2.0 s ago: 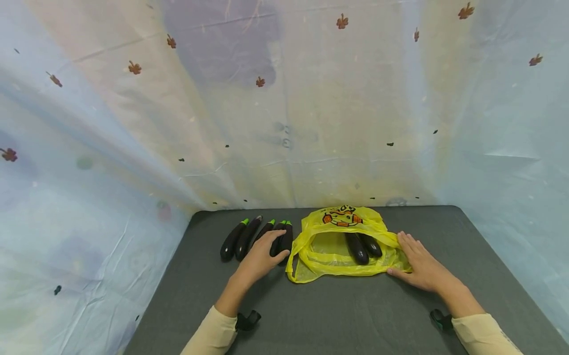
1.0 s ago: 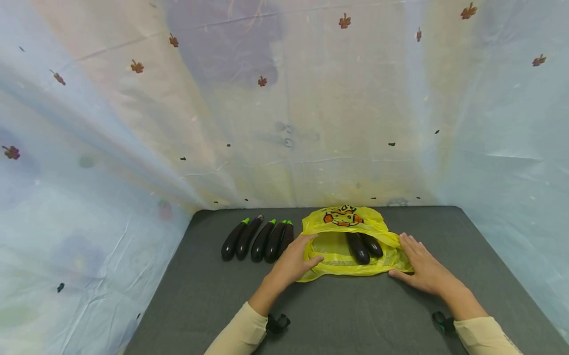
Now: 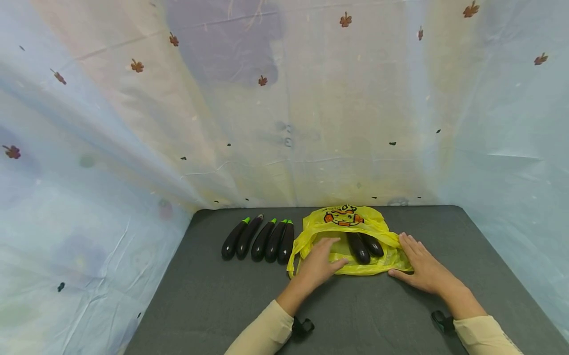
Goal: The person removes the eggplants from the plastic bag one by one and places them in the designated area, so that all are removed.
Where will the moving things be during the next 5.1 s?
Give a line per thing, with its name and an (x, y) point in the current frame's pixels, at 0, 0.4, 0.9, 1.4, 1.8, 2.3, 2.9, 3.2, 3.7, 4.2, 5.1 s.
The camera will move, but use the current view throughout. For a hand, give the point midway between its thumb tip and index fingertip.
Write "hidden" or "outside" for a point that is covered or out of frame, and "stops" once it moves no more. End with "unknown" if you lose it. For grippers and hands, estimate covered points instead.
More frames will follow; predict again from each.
dark eggplant with green stem: (358, 248) (358, 248) (358, 248) (358, 248) (361, 248) (361, 248) (358, 247) (355, 248) (348, 250) (339, 251) (326, 253)
left hand: (341, 250) (348, 251) (357, 253) (359, 251) (361, 251) (360, 252) (357, 251) (355, 253) (347, 257) (337, 258) (323, 263)

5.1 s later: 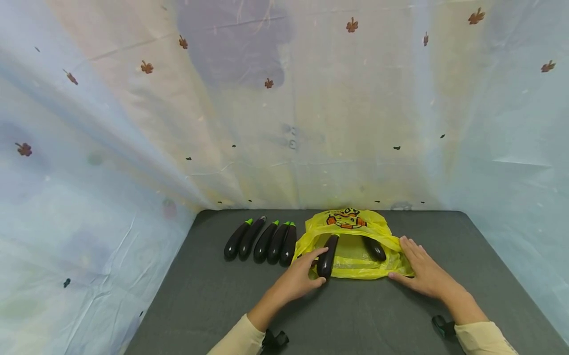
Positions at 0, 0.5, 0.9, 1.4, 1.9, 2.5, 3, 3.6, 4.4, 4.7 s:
dark eggplant with green stem: (328, 255) (322, 258) (317, 259) (307, 257) (292, 252) (275, 246) (259, 239) (241, 236) (226, 234) (223, 236)
left hand: (325, 265) (318, 269) (311, 271) (301, 269) (285, 264) (266, 258) (250, 252) (234, 248) (218, 244) (215, 245)

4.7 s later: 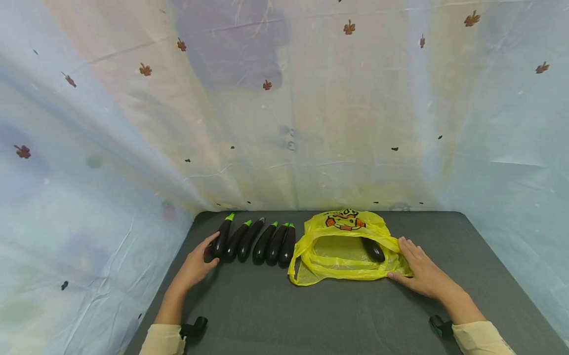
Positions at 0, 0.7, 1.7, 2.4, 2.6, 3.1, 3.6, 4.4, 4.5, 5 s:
left hand: (214, 247) (213, 249) (216, 250) (214, 249) (215, 247) (224, 241) (241, 240) (282, 245) (289, 245) (313, 251)

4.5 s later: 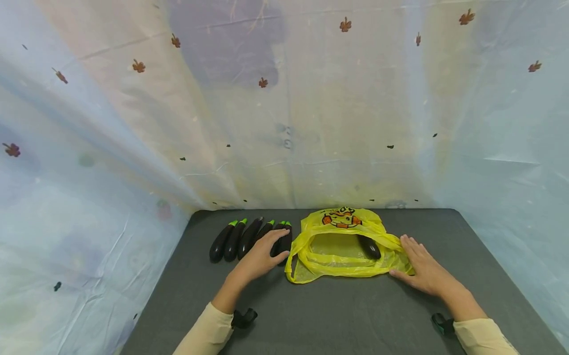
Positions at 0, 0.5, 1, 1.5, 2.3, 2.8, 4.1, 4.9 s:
left hand: (286, 244) (310, 249) (330, 253) (343, 254) (364, 256) (370, 256) (374, 253) (367, 251)

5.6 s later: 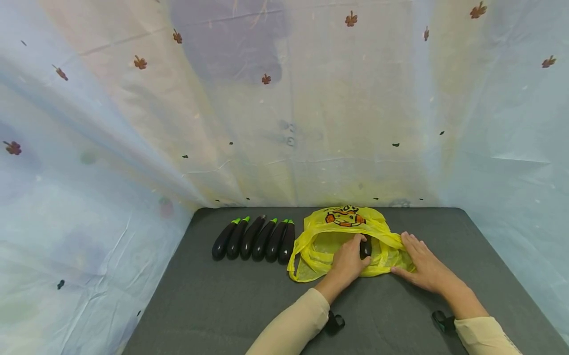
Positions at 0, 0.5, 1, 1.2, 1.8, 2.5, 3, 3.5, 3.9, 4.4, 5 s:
dark eggplant with purple stem: (365, 246) (360, 247) (355, 247) (350, 249) (338, 253) (322, 252) (305, 247) (283, 239) (264, 234) (241, 231) (227, 229)
left hand: (366, 249) (359, 252) (348, 256) (342, 257) (326, 259) (305, 257) (285, 254) (263, 246) (245, 244) (226, 241) (210, 238)

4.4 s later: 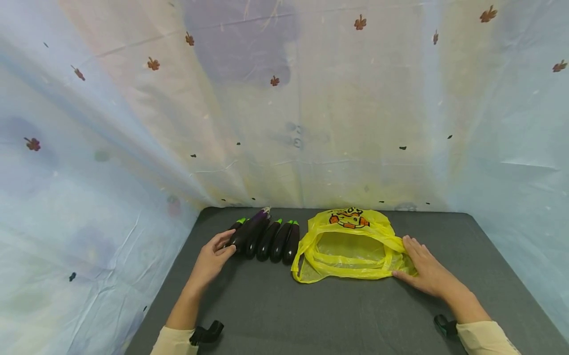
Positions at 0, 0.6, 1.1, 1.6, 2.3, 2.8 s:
dark eggplant with purple stem: (246, 230) (232, 228) (222, 226) (219, 229) stops
left hand: (231, 240) (216, 236) (207, 235) (204, 237) (205, 244) (205, 247)

